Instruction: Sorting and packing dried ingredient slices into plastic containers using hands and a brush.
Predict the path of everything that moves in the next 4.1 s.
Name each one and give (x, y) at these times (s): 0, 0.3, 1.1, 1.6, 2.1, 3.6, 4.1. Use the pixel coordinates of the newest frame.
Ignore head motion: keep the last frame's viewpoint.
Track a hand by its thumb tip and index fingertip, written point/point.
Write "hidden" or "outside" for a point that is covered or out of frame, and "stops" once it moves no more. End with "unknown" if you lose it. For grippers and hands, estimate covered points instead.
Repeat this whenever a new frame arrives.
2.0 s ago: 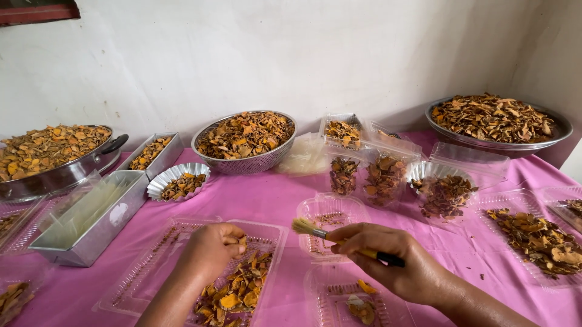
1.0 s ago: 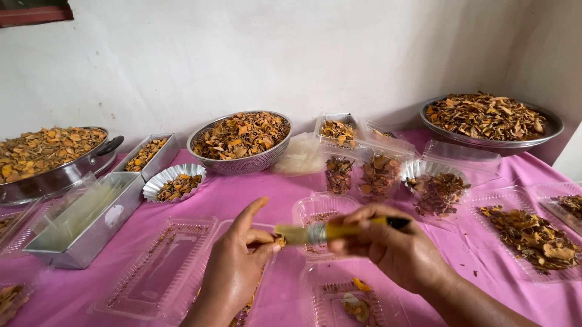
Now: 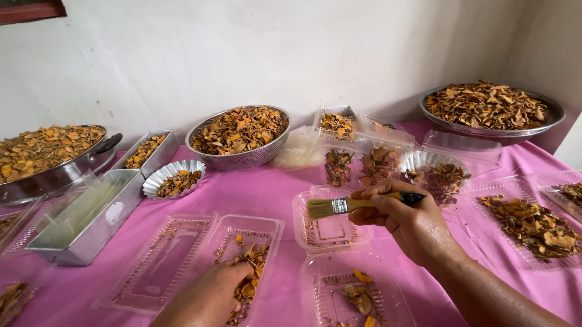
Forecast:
yellow-handled brush with black tip: (364, 203) (360, 208) (359, 210) (358, 212) (356, 213) (350, 232) (379, 213)
pale dried slice: hidden hidden hidden hidden hidden (281, 231) (308, 232)
left hand: (220, 305)/(256, 284) (229, 286)/(246, 284) (233, 263)/(226, 273) (226, 265)/(234, 267) (239, 273)/(239, 267) (280, 234)/(284, 231) (298, 235)/(301, 230)
right hand: (371, 200)/(367, 201) (368, 205)/(365, 206) (367, 206)/(363, 206) (365, 207)/(359, 208) (363, 207)/(357, 210) (363, 230)/(349, 231) (395, 203)/(385, 207)

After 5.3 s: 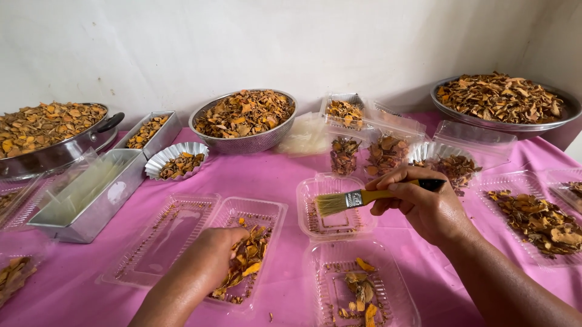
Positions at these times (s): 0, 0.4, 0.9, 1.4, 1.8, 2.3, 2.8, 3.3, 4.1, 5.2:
yellow-handled brush with black tip: (377, 195) (376, 197) (373, 200) (354, 214) (348, 222) (363, 200) (364, 204) (362, 204) (346, 223) (377, 193)
round dried orange slice: hidden hidden (234, 242) (261, 231) (278, 211) (352, 276) (361, 292) stops
thin dried orange slice: hidden hidden hidden hidden hidden hidden hidden hidden (271, 226) (312, 233)
left hand: (214, 260)/(249, 235) (219, 255)/(244, 242) (232, 252)/(240, 235) (254, 232)/(255, 211) (276, 217)/(277, 202) (348, 273)/(341, 276) (247, 258)/(255, 245) (246, 245)/(247, 248) (272, 222)/(279, 217) (318, 237)/(321, 231)
right hand: (391, 190)/(383, 189) (389, 191)/(382, 191) (383, 195)/(376, 195) (367, 218)/(355, 215) (358, 234)/(341, 228) (366, 206)/(359, 202) (365, 208)/(359, 204) (363, 210)/(357, 206) (358, 230)/(345, 230) (388, 192)/(382, 191)

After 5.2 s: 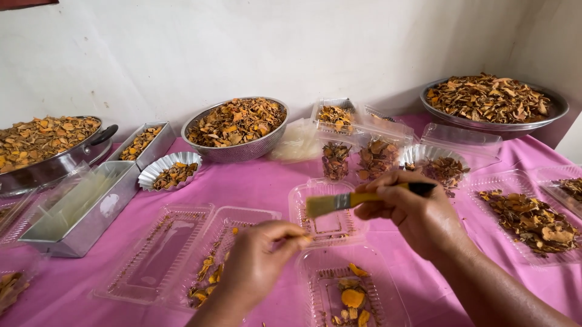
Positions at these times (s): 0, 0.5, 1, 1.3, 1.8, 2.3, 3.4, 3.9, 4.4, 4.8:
yellow-handled brush with black tip: (367, 197) (370, 195) (366, 199) (365, 200) (350, 209) (354, 211) (379, 182) (372, 188) (369, 192) (369, 193)
dried tan slice: hidden hidden hidden hidden (270, 224) (282, 231) (325, 258) hidden hidden hidden
left hand: (309, 243)/(312, 237) (247, 254)/(279, 236) (246, 251)/(254, 249) (240, 244)/(247, 241) (268, 231)/(271, 226) (282, 233)/(286, 227) (327, 260)/(330, 256) (267, 264)/(301, 254) (237, 258)/(245, 244) (237, 246)/(240, 253)
right hand: (378, 196)/(372, 195) (379, 191)/(377, 192) (374, 195)/(370, 198) (374, 197)/(367, 198) (367, 211)/(353, 208) (366, 206)/(355, 208) (390, 182)/(383, 178) (381, 187)/(378, 186) (380, 191)/(375, 190) (378, 193)/(376, 192)

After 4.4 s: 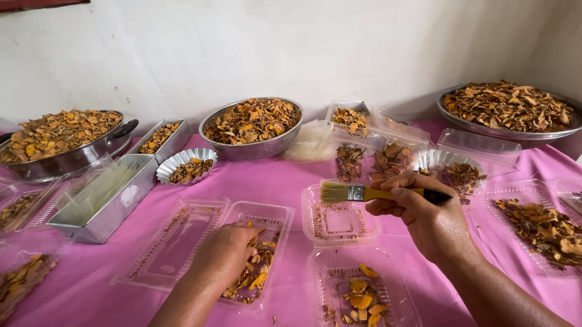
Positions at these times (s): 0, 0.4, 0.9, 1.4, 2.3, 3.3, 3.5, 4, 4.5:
yellow-handled brush with black tip: (383, 194) (382, 195) (379, 198) (372, 205) (348, 242) (369, 211) (368, 211) (363, 216) (351, 239)
flat pale dried slice: hidden hidden (245, 233) (240, 231) (281, 229) hidden hidden hidden hidden
dried brown slice: hidden hidden hidden hidden hidden hidden hidden (248, 243) (286, 233)
left hand: (249, 254)/(256, 240) (249, 242)/(251, 249) (247, 234)/(245, 235) (231, 233)/(238, 223) (282, 231)/(280, 202) (216, 257)/(246, 235) (219, 262)/(235, 251) (243, 243)/(253, 215) (288, 238)/(281, 209)
right hand: (394, 194)/(389, 193) (392, 195)/(389, 195) (388, 196)/(386, 197) (381, 200)/(376, 203) (361, 244)/(341, 241) (370, 214)/(361, 212) (371, 214)/(363, 213) (368, 221)/(356, 220) (362, 240)/(343, 242)

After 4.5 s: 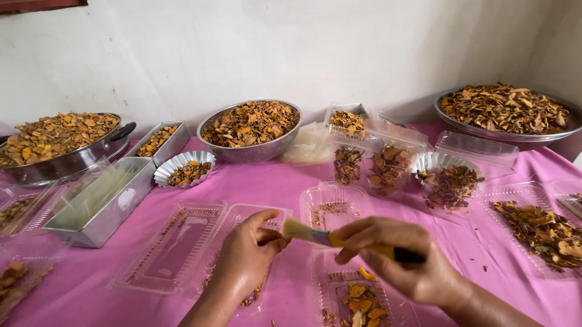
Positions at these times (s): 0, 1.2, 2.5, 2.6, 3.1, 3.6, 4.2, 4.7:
yellow-handled brush with black tip: (351, 243) (364, 216) (372, 209) (374, 207) (369, 213) stops
left hand: (287, 241)/(280, 212) (250, 242)/(257, 248) (351, 293)/(349, 296) (329, 273)/(341, 269) (226, 272)/(236, 274) (234, 273)/(254, 267) (230, 288)/(250, 262) (241, 258)/(248, 242)
right hand: (362, 244)/(343, 246) (366, 221)/(355, 222) (377, 210)/(366, 211) (378, 208)/(367, 210) (371, 215)/(362, 216) stops

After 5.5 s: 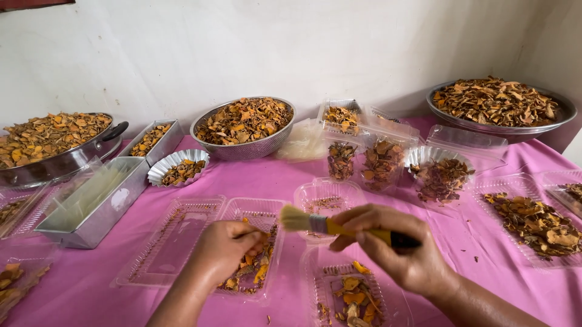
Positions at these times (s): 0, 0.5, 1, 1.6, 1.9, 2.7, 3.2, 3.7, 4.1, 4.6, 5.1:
yellow-handled brush with black tip: (348, 230) (342, 238) (360, 214) (359, 215) (359, 217) (341, 229) (350, 212) (366, 198) (363, 205) (360, 210) (359, 212)
small dried brown slice: (265, 239) (277, 230) hidden hidden hidden hidden hidden hidden hidden hidden hidden
dried orange slice: hidden hidden hidden hidden hidden (272, 237) (282, 241) (313, 255) hidden hidden hidden
left hand: (262, 235)/(264, 242) (281, 226)/(285, 221) (337, 274)/(339, 274) (247, 259)/(250, 240) (226, 261)/(247, 249) (272, 235)/(273, 232) (285, 237)/(284, 234) (318, 257)/(316, 251) (317, 261)/(334, 260) (263, 278)/(265, 265) (255, 260)/(254, 247)
right hand: (355, 236)/(339, 235) (353, 242)/(333, 239) (360, 217)/(349, 221) (359, 221)/(349, 224) (359, 221)/(348, 224) (351, 237)/(334, 233) (360, 227)/(344, 222) (372, 203)/(365, 202) (368, 208)/(358, 211) (364, 213)/(353, 215) (364, 215)/(353, 218)

